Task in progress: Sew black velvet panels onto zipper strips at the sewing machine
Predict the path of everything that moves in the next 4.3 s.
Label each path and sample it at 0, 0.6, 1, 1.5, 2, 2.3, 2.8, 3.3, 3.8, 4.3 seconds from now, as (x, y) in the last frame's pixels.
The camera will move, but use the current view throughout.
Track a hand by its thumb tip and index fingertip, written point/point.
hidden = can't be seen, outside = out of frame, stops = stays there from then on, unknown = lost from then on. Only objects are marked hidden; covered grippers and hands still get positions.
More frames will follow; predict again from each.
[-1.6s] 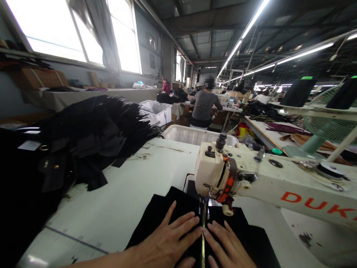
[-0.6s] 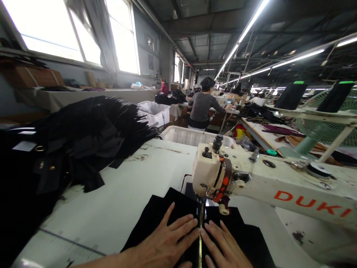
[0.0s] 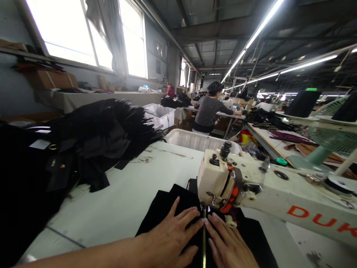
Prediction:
black velvet panels joined by a gold zipper: (204, 238) (204, 235) (205, 235) (206, 267) outside outside outside outside stops
left hand: (193, 252)/(209, 222) (193, 248)/(211, 220) (192, 248)/(208, 220) outside/(207, 251) outside outside outside outside outside outside
right hand: (212, 239)/(204, 221) (211, 238)/(205, 219) (212, 238)/(205, 219) (219, 262)/(210, 234) outside outside outside outside outside outside

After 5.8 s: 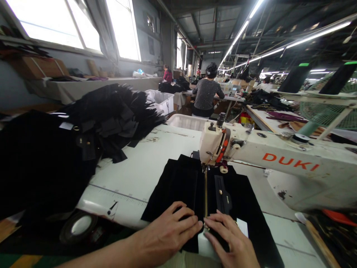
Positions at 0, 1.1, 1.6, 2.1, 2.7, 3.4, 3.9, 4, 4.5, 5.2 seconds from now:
black velvet panels joined by a gold zipper: (206, 199) hidden hidden (205, 175) (201, 167) (200, 168) (200, 166) stops

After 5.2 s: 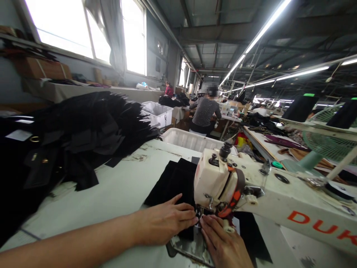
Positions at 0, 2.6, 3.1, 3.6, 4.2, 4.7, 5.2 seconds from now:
black velvet panels joined by a gold zipper: (194, 203) (136, 267) outside outside outside outside outside
left hand: (183, 231)/(202, 223) outside outside outside outside outside outside/(140, 263)

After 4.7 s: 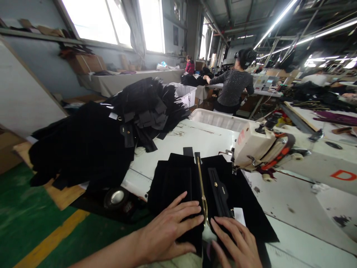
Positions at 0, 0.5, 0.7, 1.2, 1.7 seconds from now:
black velvet panels joined by a gold zipper: (204, 201) (203, 199) (203, 199) (187, 206) (179, 224)
left hand: (194, 254)/(207, 220) (188, 197)/(202, 187) (193, 180)/(213, 165) (202, 177)/(201, 173) (213, 223)/(206, 212)
right hand: (216, 240)/(212, 222) (238, 224)/(239, 206) (237, 208)/(245, 203) (222, 208)/(215, 195) (203, 219)/(206, 217)

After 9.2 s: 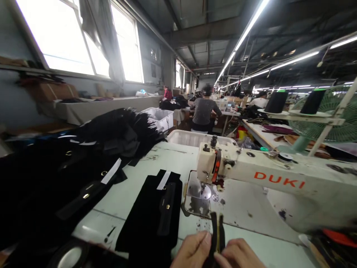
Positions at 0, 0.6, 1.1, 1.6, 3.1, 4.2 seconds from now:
black zipper strip with gold teeth: (216, 242) (204, 233) (206, 227) (215, 225) (206, 220) (204, 214)
black velvet panel with white label: (152, 216) (152, 216) (157, 210) (184, 217) (179, 211) (179, 205)
left hand: (209, 235)/(216, 250) (207, 241)/(215, 248) (184, 200)/(182, 198) (192, 190)/(192, 184) (193, 227)/(205, 204) (195, 220)/(205, 195)

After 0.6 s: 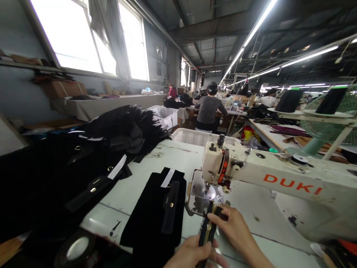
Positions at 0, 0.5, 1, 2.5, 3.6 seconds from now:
black zipper strip with gold teeth: (208, 234) (210, 228) (220, 227) (210, 220) (208, 214)
black velvet panel with white label: (156, 212) (160, 208) (187, 216) (182, 210) (183, 204)
left hand: (211, 243)/(219, 251) (187, 199)/(186, 197) (196, 190)/(196, 184) (197, 227)/(209, 204) (198, 220)/(209, 195)
right hand: (210, 210)/(214, 217) (212, 218)/(206, 209) (215, 215)/(208, 207) (214, 218)/(208, 208) (211, 206)/(208, 195)

